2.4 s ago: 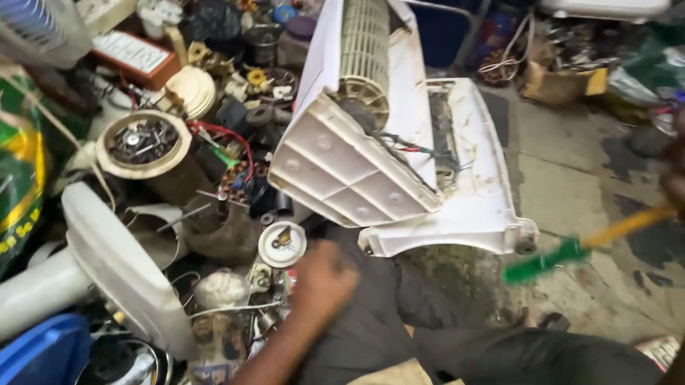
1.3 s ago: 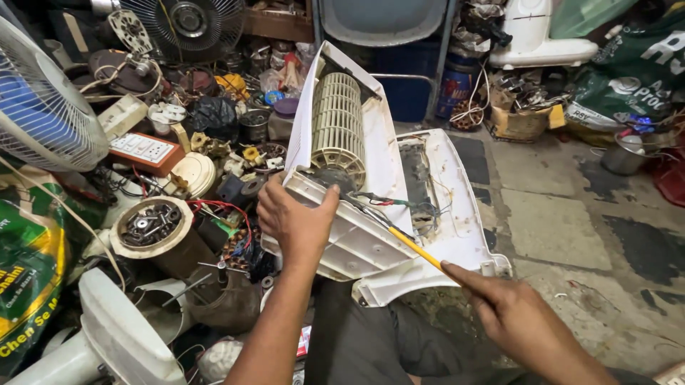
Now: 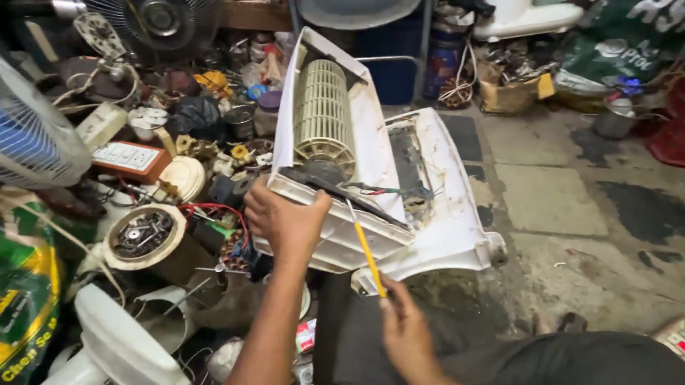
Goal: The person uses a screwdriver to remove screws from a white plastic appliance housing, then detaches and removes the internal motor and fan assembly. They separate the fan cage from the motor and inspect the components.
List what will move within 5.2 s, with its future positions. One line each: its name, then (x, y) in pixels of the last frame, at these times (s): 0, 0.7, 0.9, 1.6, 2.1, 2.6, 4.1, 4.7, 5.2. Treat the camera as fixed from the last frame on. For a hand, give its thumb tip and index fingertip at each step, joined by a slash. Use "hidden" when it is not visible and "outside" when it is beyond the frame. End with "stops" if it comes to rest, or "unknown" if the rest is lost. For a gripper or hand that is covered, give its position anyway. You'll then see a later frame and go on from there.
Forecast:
yellow screwdriver with green handle: (375, 273) (417, 234) (479, 193) (509, 113) (515, 106) (429, 192) hidden hidden hidden
white plastic appliance housing: (334, 182) (368, 151) (384, 137) (393, 122) (398, 113) (381, 103) (404, 134) (412, 119) (414, 113)
cream cylindrical fan cage: (324, 115) (324, 115) (324, 115) (324, 115) (324, 115) (355, 65) (364, 95) (374, 102) (385, 94)
motor on black mounting plate: (324, 174) (370, 137) (392, 123) (402, 112) (405, 102) (402, 107) (418, 128) (418, 140) (430, 121)
left hand: (321, 195)/(261, 180) (358, 152)/(343, 144) (375, 130)/(365, 130) (389, 108)/(387, 104) (395, 95)/(392, 94) (400, 105)/(393, 97) (418, 140)/(401, 131) (421, 162)/(408, 149) (431, 160)/(436, 156)
right hand: (386, 302)/(385, 282) (431, 256)/(426, 235) (502, 211)/(485, 195) (558, 114)/(523, 112) (555, 109)/(514, 109) (440, 204)/(434, 190) (466, 184)/(477, 154) (424, 170)/(432, 155) (448, 139)/(458, 125)

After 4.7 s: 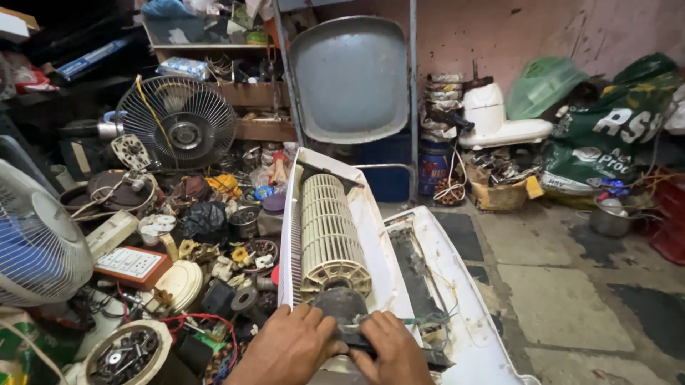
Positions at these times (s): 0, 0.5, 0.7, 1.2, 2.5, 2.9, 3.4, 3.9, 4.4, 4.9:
white plastic appliance housing: (340, 278) (348, 261) (345, 260) (349, 248) (387, 227) stops
cream cylindrical fan cage: (331, 230) (340, 215) (345, 183) (358, 171) (413, 148) (419, 135) (390, 156) (440, 160) (448, 104) (405, 149)
motor on black mounting plate: (342, 312) (355, 288) (381, 261) (426, 223) (498, 218) (510, 210) (479, 239) (496, 259) (511, 293) (491, 354)
left hand: (341, 352)/(324, 331) (366, 336)/(368, 333) (359, 335)/(357, 327) (367, 316)/(365, 310) (442, 157)/(411, 157) (450, 161)/(409, 155) (426, 191)/(392, 230) (453, 216)/(466, 217) (451, 219)/(460, 216) (443, 286)/(434, 261)
right hand: (355, 353)/(364, 332) (380, 312)/(389, 295) (409, 238)/(430, 236) (438, 173)/(455, 169) (539, 170)/(555, 174) (551, 164)/(569, 164) (515, 181)/(529, 176) (546, 256)/(564, 233) (573, 377)/(569, 354) outside/(588, 344)

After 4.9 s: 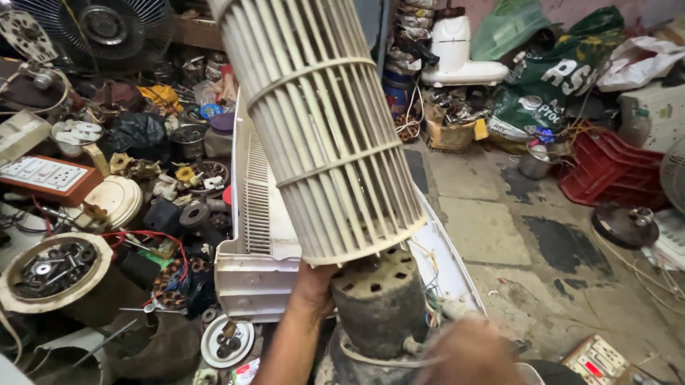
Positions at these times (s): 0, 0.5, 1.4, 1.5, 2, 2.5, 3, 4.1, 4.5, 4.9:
cream cylindrical fan cage: (321, 118) (427, 180) (385, 159) (391, 164) (466, 176) (408, 158) (418, 127) (436, 129) (473, 132) (457, 132)
motor on black mounting plate: (380, 315) (382, 364) (387, 376) (390, 377) outside outside (406, 345) (412, 328) (415, 336) (418, 339)
left hand: (347, 256)/(345, 229) (384, 288)/(353, 231) (377, 319)/(333, 269) (378, 316)/(333, 266) (393, 314)/(342, 255) (383, 306)/(343, 257) (390, 259)/(361, 224) (398, 248)/(372, 215) (400, 260)/(370, 213) (421, 296)/(353, 229)
right hand: (448, 363)/(451, 313) (491, 257)/(437, 240) (458, 273)/(431, 247) (462, 278)/(434, 246) (498, 302)/(442, 255) (490, 298)/(457, 238) (490, 190)/(429, 193) (481, 196)/(445, 216) (467, 250)/(514, 185) (455, 255)/(501, 178)

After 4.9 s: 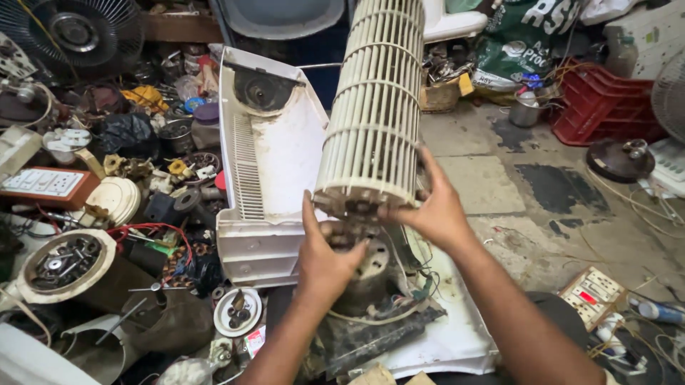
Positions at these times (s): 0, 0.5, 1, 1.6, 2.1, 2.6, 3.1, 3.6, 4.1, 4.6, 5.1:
cream cylindrical fan cage: (375, 107) (391, 168) (392, 170) (391, 169) (391, 168) (392, 167) (395, 165) stops
motor on black mounting plate: (362, 283) (353, 281) (349, 277) (347, 272) (351, 272) (350, 271) (351, 269) stops
small dark rubber bushing: hidden (344, 247) (341, 242) (340, 240) (341, 240) (341, 240) (343, 237) (345, 237) stops
left hand: (363, 249)/(302, 201) (350, 263)/(337, 235) (342, 259)/(338, 231) (347, 249)/(342, 229) (342, 225)/(337, 234) (324, 236)/(322, 227) (341, 260)/(332, 231) (339, 251)/(332, 246) (338, 249)/(332, 243) (349, 248)/(335, 227) (355, 246)/(345, 225)
right hand: (381, 211)/(424, 141) (411, 172)/(425, 163) (413, 174)/(427, 166) (411, 172)/(430, 164) (411, 170)/(430, 163) (413, 169)/(432, 163) (415, 168)/(433, 162) (416, 166)/(432, 159) stops

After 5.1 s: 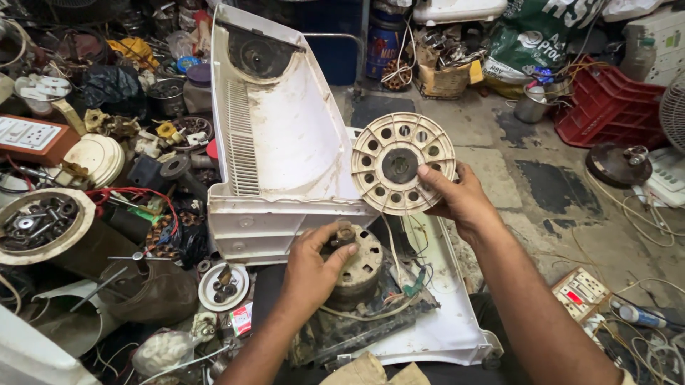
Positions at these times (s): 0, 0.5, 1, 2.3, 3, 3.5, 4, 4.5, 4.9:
motor on black mounting plate: (354, 273) (357, 270) (359, 268) (353, 263) (371, 261) stops
small dark rubber bushing: (346, 234) (348, 233) (348, 232) (320, 234) (364, 211) (358, 207) (369, 184) (412, 157) (413, 157)
left hand: (354, 250)/(345, 227) (345, 247)/(329, 237) (342, 243)/(330, 240) (343, 226)/(335, 232) (365, 210)/(369, 203) (330, 193)/(377, 204) (359, 175)/(376, 170) (416, 172)/(408, 147) (420, 171)/(411, 152)
right hand: (424, 169)/(441, 163) (426, 169)/(442, 161) (427, 166)/(442, 160) (434, 164)/(444, 163) (445, 178)/(450, 167) (442, 182)/(450, 167) stops

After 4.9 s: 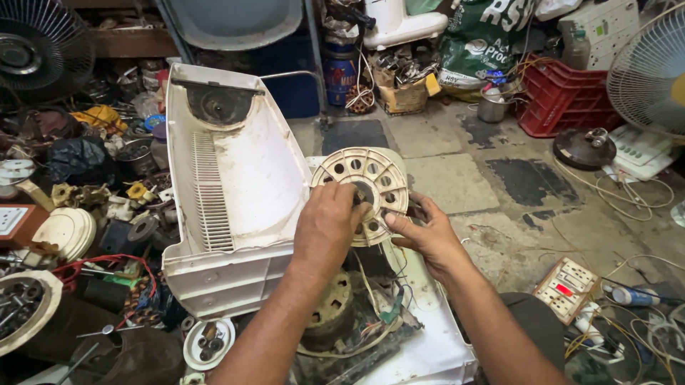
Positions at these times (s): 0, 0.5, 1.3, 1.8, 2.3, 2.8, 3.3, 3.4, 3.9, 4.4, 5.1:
left hand: (366, 209)/(353, 193) (354, 216)/(358, 194) (359, 204)/(349, 183) (366, 215)/(350, 179) (376, 203)/(355, 186) (369, 199)/(353, 184) (370, 198)/(352, 185) (369, 198)/(352, 183) (366, 197)/(355, 188) (366, 199)/(359, 188) (347, 196)/(323, 168)
right hand: (391, 218)/(403, 195) (390, 218)/(401, 195) (392, 214)/(404, 192) (393, 212)/(405, 190) (394, 210)/(405, 188) (393, 210)/(406, 188) (393, 211)/(405, 189) (393, 210)/(404, 189) (394, 209)/(404, 187) (394, 210)/(404, 188) (364, 196)/(405, 148)

